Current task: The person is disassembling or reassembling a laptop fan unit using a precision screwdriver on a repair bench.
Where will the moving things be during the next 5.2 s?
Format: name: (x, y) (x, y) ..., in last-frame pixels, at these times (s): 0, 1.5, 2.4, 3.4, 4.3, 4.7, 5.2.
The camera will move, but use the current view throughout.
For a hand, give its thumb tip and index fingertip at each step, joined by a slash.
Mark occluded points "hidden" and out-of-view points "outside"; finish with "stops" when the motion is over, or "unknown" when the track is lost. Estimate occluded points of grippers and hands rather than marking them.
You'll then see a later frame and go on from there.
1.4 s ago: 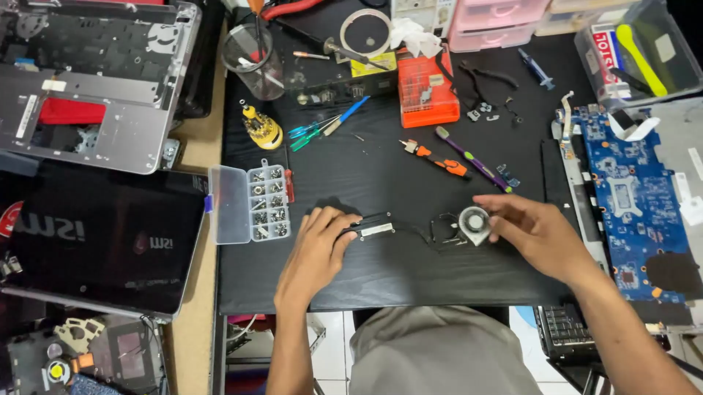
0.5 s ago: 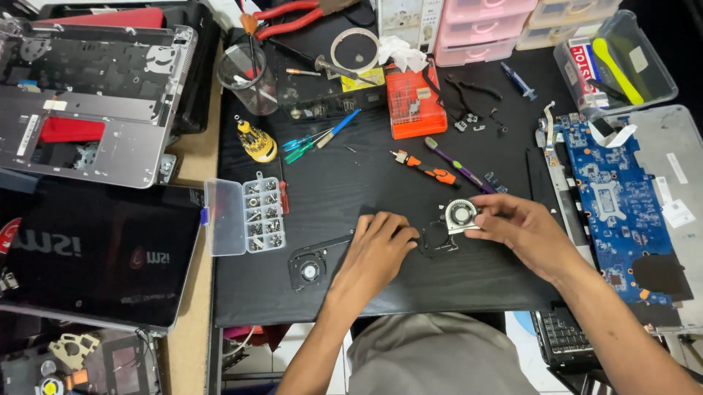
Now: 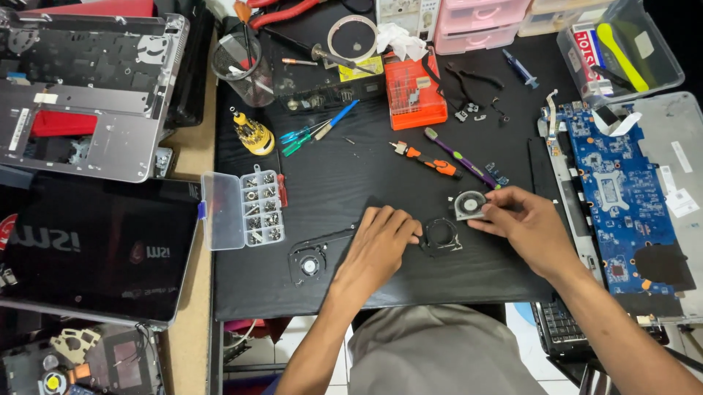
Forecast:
small round laptop fan: (470, 205) (446, 235) (445, 237) (445, 238) (440, 236) stops
orange and black precision screwdriver: (426, 159) (426, 159) (426, 159) (426, 159) (426, 159) (422, 155) (413, 150)
left hand: (419, 237)/(414, 234) (416, 231)/(412, 242) (412, 232)/(415, 245) (440, 229)/(450, 224) (430, 249)/(447, 217) (429, 251)/(443, 219) (430, 251)/(434, 215)
right hand: (482, 209)/(481, 199) (464, 240)/(454, 223) (458, 246)/(458, 228) (454, 246)/(448, 233) (437, 170)/(437, 158) (422, 159)/(422, 151) (401, 155)/(410, 144)

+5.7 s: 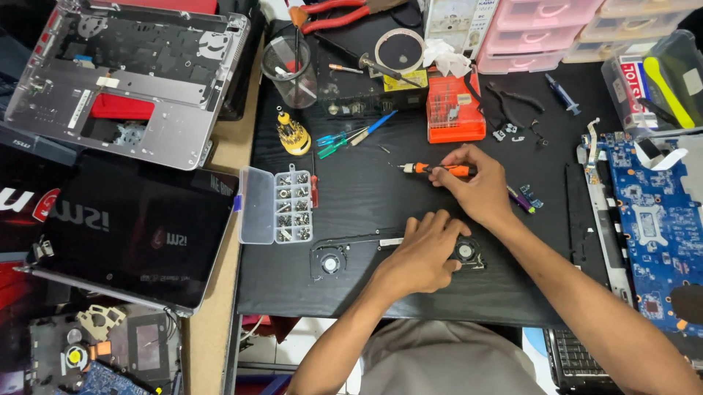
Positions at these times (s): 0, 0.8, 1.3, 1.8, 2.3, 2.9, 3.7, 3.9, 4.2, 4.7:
orange and black precision screwdriver: (439, 169) (483, 194) (504, 220) (501, 231) (497, 224) (500, 221) (495, 233) stops
left hand: (458, 265)/(463, 234) (431, 207)/(430, 201) (440, 203)/(444, 196) (442, 205)/(449, 202) (450, 214)/(452, 213) (388, 173)/(384, 176) (439, 202)/(447, 198) (445, 209)/(451, 206) (444, 212)/(448, 208) (444, 214)/(445, 207)
right hand: (429, 175)/(438, 166) (475, 199)/(485, 187) (493, 226)/(509, 217) (490, 238)/(505, 231) (489, 230)/(503, 225) (496, 223)/(510, 221) (488, 237)/(502, 234) stops

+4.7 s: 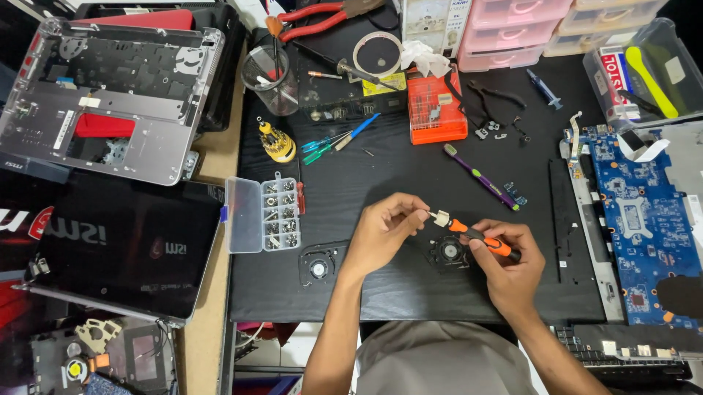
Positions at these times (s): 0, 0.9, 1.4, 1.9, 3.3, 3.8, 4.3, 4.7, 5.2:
black heat-pipe heatsink assembly with fan: (344, 244) (344, 244) (344, 244) (379, 246) (372, 243) (370, 241) (372, 241) (376, 238) (378, 236)
orange and black precision screwdriver: (476, 235) (469, 233) (476, 229) (513, 230) (500, 233) (490, 233) (485, 234) (492, 229) (495, 229)
left hand: (426, 215)/(427, 208) (419, 209)/(424, 205) (424, 211)/(429, 198) (449, 282)/(444, 233) (444, 273)/(448, 232) (442, 274)/(449, 230) (443, 273)/(452, 232) (448, 270)/(454, 228) (447, 268)/(457, 220)
right hand: (468, 238)/(484, 236) (470, 240)/(485, 229) (484, 231)/(482, 226) (526, 233)/(517, 229) (470, 246)/(472, 231) (468, 254)/(467, 238) (465, 256)/(466, 247) (468, 248)/(468, 248) (470, 243)/(469, 240)

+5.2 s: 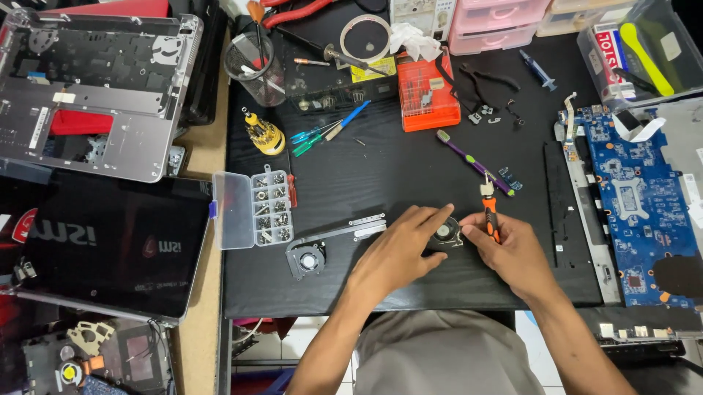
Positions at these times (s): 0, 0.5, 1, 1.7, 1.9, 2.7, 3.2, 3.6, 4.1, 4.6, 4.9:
orange and black precision screwdriver: (491, 215) (496, 212) (491, 215) (492, 214) (491, 215) (492, 217) (494, 214) (490, 216) (499, 243) (505, 236) (501, 229)
left hand: (443, 256)/(452, 207) (446, 256)/(453, 210) (442, 261)/(446, 211) (443, 263)/(449, 213) (442, 264)/(448, 215) (442, 248)/(445, 220) (424, 264)/(418, 257) (436, 238)/(433, 218) (433, 234)/(433, 218) (432, 235)/(435, 220) (434, 237)/(431, 228)
right hand: (466, 230)/(464, 227) (464, 228)/(465, 224) (467, 227)/(466, 226) (467, 227)/(467, 225) (466, 230)/(466, 228) (458, 235)/(465, 230) (460, 228)/(468, 234) (457, 231)/(466, 228) (501, 246)/(492, 243) (512, 237)/(513, 233) (494, 216)/(492, 229)

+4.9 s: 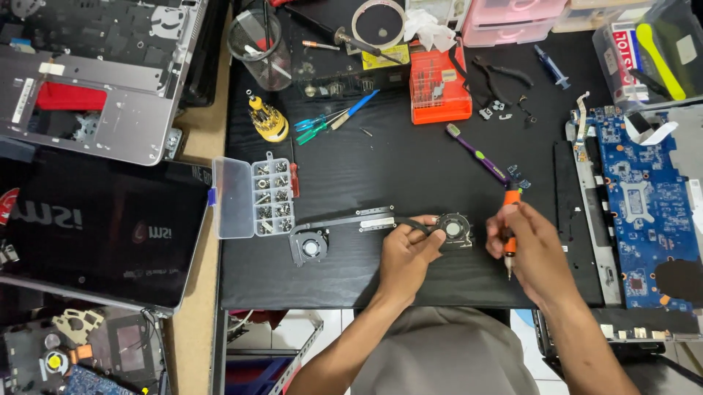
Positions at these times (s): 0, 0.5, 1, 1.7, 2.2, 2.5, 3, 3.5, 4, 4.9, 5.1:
black heat-pipe heatsink assembly with fan: (376, 218) (377, 217) (366, 218) (361, 222) (360, 223) (359, 220) (368, 218) (363, 220) stops
orange and black precision screwdriver: (511, 227) (487, 216) (484, 217) (482, 216) (487, 215) (489, 215) (518, 215) (497, 220) (489, 224) (449, 215) (445, 212)
left hand: (441, 233)/(438, 224) (437, 245)/(440, 248) (450, 229)/(446, 215) (448, 237)/(441, 233) (445, 239)/(434, 220) (437, 232)/(431, 230) (444, 231)/(439, 225) stops
right hand: (504, 214)/(502, 227) (468, 229)/(467, 234) (467, 232)/(464, 233) (464, 236)/(467, 227) (468, 236)/(471, 230) (469, 231)/(473, 231) (538, 204)/(493, 216) (477, 217)/(482, 217) (466, 215)/(471, 213) (439, 227)/(439, 214) (443, 223)/(443, 186)

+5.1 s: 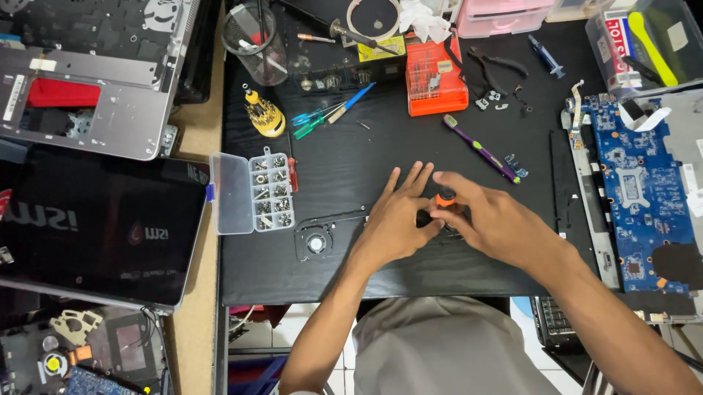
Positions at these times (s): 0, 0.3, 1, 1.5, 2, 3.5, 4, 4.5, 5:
small round laptop fan: (451, 225) (451, 226) hidden hidden hidden hidden hidden (451, 224) (444, 238)
black heat-pipe heatsink assembly with fan: (361, 214) (362, 214) (363, 214) (361, 213) (362, 214) (362, 215) (362, 214) (361, 216) (352, 227)
orange and black precision screwdriver: (444, 202) (448, 206) hidden hidden hidden hidden hidden (443, 212) (442, 229)
left hand: (443, 225)/(438, 215) (442, 224)/(437, 215) (442, 222)/(439, 198) (445, 221)/(436, 177) (437, 224)/(434, 212) (433, 227)/(433, 210) (439, 224)/(434, 217) (442, 224)/(435, 217) (430, 236)/(424, 229)
right hand: (442, 213)/(442, 175) (444, 216)/(441, 194) (453, 214)/(454, 214) (453, 205)/(445, 205) (457, 207)/(459, 214) (444, 214)/(452, 227) (461, 213)/(458, 221) (469, 213)/(470, 217) (446, 235)/(439, 226)

